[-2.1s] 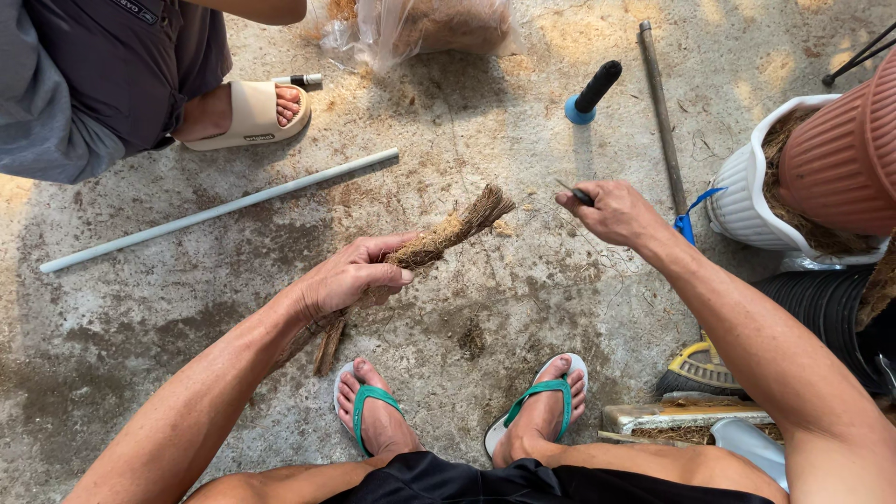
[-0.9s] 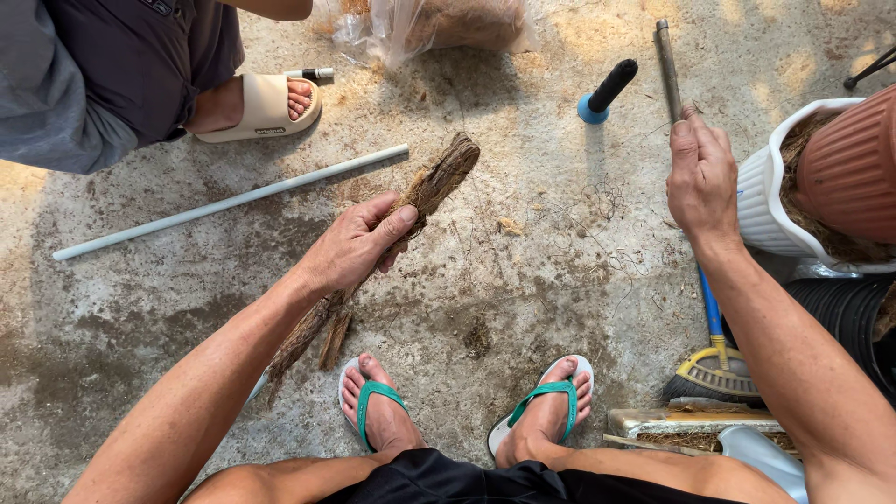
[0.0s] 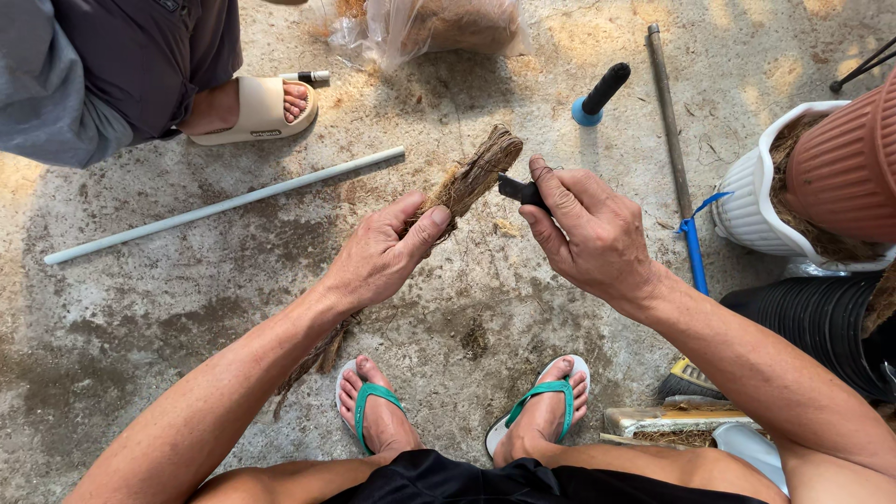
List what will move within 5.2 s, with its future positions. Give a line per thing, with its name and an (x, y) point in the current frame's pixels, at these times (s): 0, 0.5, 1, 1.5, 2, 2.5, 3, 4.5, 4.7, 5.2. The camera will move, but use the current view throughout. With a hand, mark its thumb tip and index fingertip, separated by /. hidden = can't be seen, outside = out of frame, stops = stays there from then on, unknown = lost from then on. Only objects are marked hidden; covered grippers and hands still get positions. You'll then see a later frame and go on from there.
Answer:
black utility knife with red end: (529, 195) (531, 195) (524, 187) (644, 125) (552, 187) (563, 192) (534, 193) (523, 209) (520, 242) (528, 269)
light grey plastic pipe: (262, 408) (266, 420) (263, 433) (283, 442) (267, 434) (256, 439) (253, 434) hidden hidden hidden
long brown coconut fibre strip: (385, 259) (394, 267) (391, 268) (367, 264) (395, 269) (382, 272) (382, 267) (403, 268) (412, 271) (416, 270)
left hand: (443, 216)/(435, 237) (450, 216)/(440, 240) (445, 209)/(439, 237) (405, 187)/(407, 222) (444, 213)/(438, 241) (434, 212)/(429, 236) (434, 210)/(427, 230) (461, 224)/(452, 242) (467, 234)/(458, 245) (474, 248)/(456, 254)
right hand: (524, 209)/(532, 159) (516, 206)/(530, 161) (509, 201)/(521, 159) (618, 139)/(625, 121) (503, 188)/(504, 171) (518, 193)/(521, 200) (523, 203)/(526, 138) (507, 213)/(509, 219) (513, 224)/(515, 231) (526, 242)/(525, 247)

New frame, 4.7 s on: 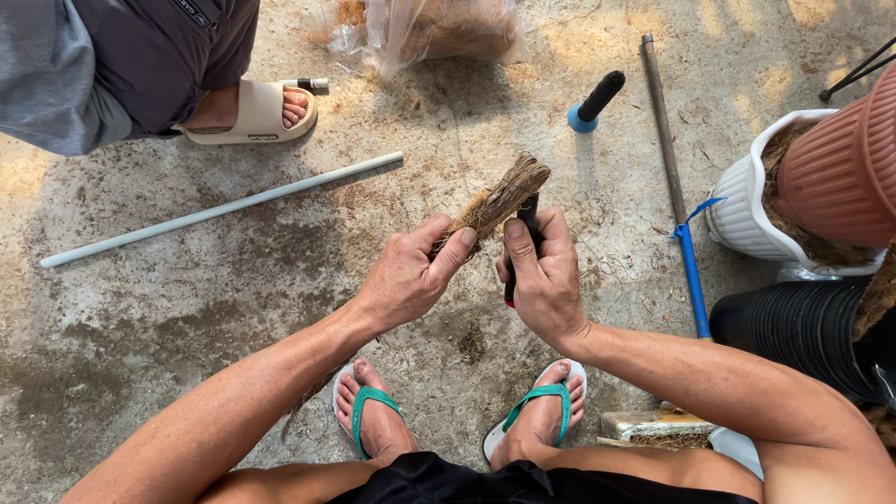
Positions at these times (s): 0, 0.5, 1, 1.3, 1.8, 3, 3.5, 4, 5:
black utility knife with red end: (521, 245) (528, 271) (598, 252) (539, 218) (527, 224) (616, 210) (590, 191) (744, 181) (594, 265)
long brown coconut fibre strip: (413, 273) (416, 272) (380, 262) (396, 267) (404, 264) (370, 261) (371, 271) (258, 301) (271, 343)
left hand: (468, 237)/(459, 248) (475, 251)/(456, 257) (428, 218)/(413, 238) (443, 228)/(428, 245) (450, 234)/(431, 243) (416, 212)/(403, 228) (416, 214)/(415, 241) (298, 228)/(297, 246) (308, 322)/(294, 317)
right hand: (515, 227)/(516, 234) (527, 245)/(526, 250) (601, 216)/(593, 212) (534, 230)/(521, 204) (508, 230)/(506, 202) (623, 174)/(610, 182) (555, 180)/(551, 170) (779, 112)/(749, 125) (593, 275)/(591, 243)

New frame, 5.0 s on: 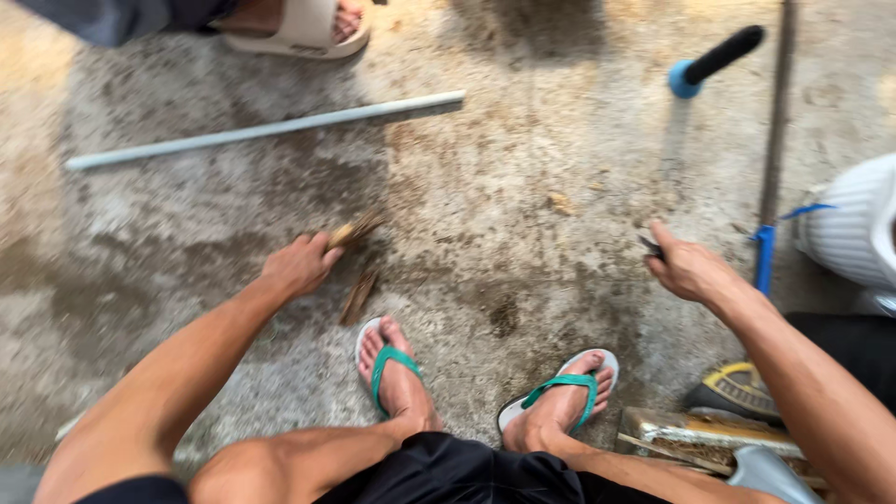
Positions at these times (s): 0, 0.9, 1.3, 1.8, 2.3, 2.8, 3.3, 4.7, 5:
black utility knife with red end: (655, 251) (616, 310) (618, 320) (621, 320) stops
light grey plastic pipe: hidden hidden hidden hidden hidden (312, 292) (464, 206) (497, 214) (487, 235)
long brown coconut fibre strip: (301, 263) (334, 246) (334, 246) (306, 252) (316, 254) (509, 223) (530, 190) (581, 201) (572, 221)
left hand: (340, 249)/(326, 239) (456, 264)/(453, 240) (371, 236)/(359, 212) (323, 273)/(306, 230) (323, 262)/(318, 252) (498, 235)/(500, 214) (452, 248)/(446, 190) (436, 231)/(440, 219) (431, 253)/(432, 208)
right hand: (649, 259)/(656, 223) (607, 275)/(600, 273) (595, 305)/(595, 285) (593, 299)/(596, 279) (588, 282)/(590, 267) (551, 233)/(541, 190) (652, 167)/(658, 157) (486, 235)/(479, 189) (490, 227)/(501, 222)

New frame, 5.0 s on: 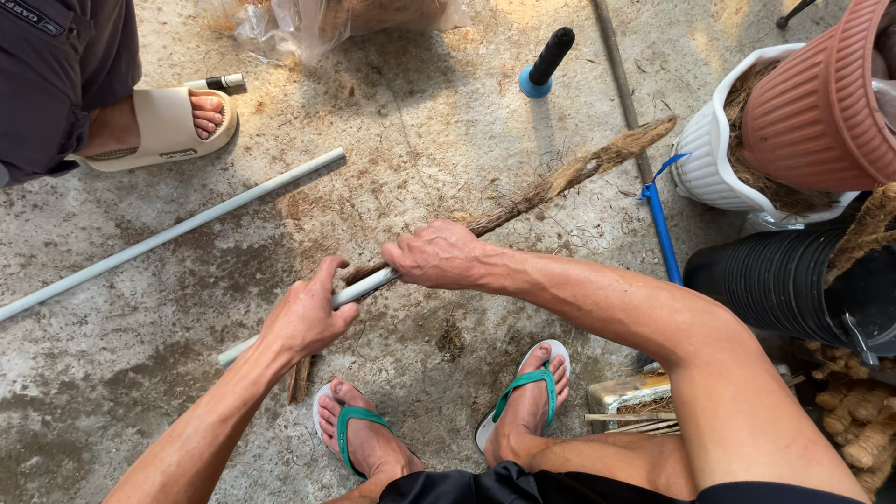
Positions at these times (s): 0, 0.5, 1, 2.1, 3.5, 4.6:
light grey plastic pipe: (378, 280) (294, 319) (191, 351) (200, 291) (154, 312) (154, 312)
long brown coconut fibre strip: (476, 228) (483, 229) (485, 214) (442, 244) stops
short wide coconut fibre mat piece: hidden hidden (538, 179) (507, 195) (499, 179) (474, 260)
left hand: (351, 307)/(339, 263) (242, 347)/(236, 351) (86, 382)/(72, 390) (87, 392)/(65, 387) (502, 187)/(501, 174) (464, 279)/(470, 257)
right hand: (400, 262)/(409, 254) (412, 257)/(428, 250) (435, 220)/(451, 223) (499, 209)/(491, 169) (519, 198)/(506, 192) (549, 179)/(544, 175)

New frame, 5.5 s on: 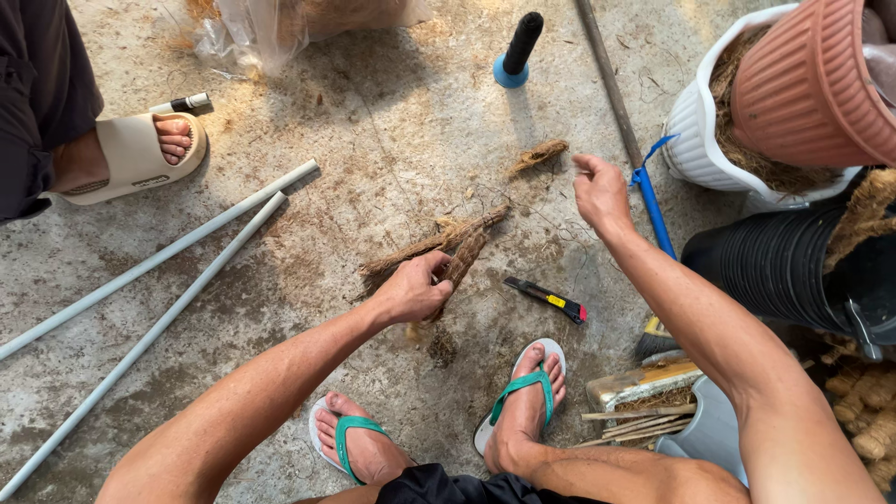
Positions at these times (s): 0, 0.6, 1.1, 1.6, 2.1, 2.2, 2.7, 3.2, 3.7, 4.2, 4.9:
light grey plastic pipe: (144, 344) (144, 344) (144, 344) (144, 344) (144, 344) (144, 344) (144, 344) (144, 344) (64, 280) outside outside
light grey plastic pipe: (151, 263) (151, 263) (151, 263) (151, 263) (151, 263) (151, 263) (151, 263) (151, 263) (151, 263) (12, 255) outside
short wide coconut fibre mat piece: (451, 273) (467, 239) (487, 228) (477, 230) (477, 230) (477, 230) hidden hidden hidden hidden hidden
left hand: (447, 284)/(450, 267) (463, 246)/(458, 228) (483, 229)/(471, 212) (440, 228)/(444, 235) (304, 337)/(328, 344) (284, 401)/(310, 398) (366, 463)/(362, 467) (334, 421)/(338, 422) (349, 425)/(353, 423) (353, 424)/(357, 419) (397, 423)/(394, 429)
right hand: (572, 176)/(572, 157) (488, 211)/(483, 207) (494, 214)/(500, 214) (536, 189)/(540, 176) (459, 207)/(482, 214) (437, 217)/(465, 217) (278, 218)/(279, 190) (114, 304)/(110, 300) (118, 258)/(100, 250) (67, 235)/(34, 226) outside

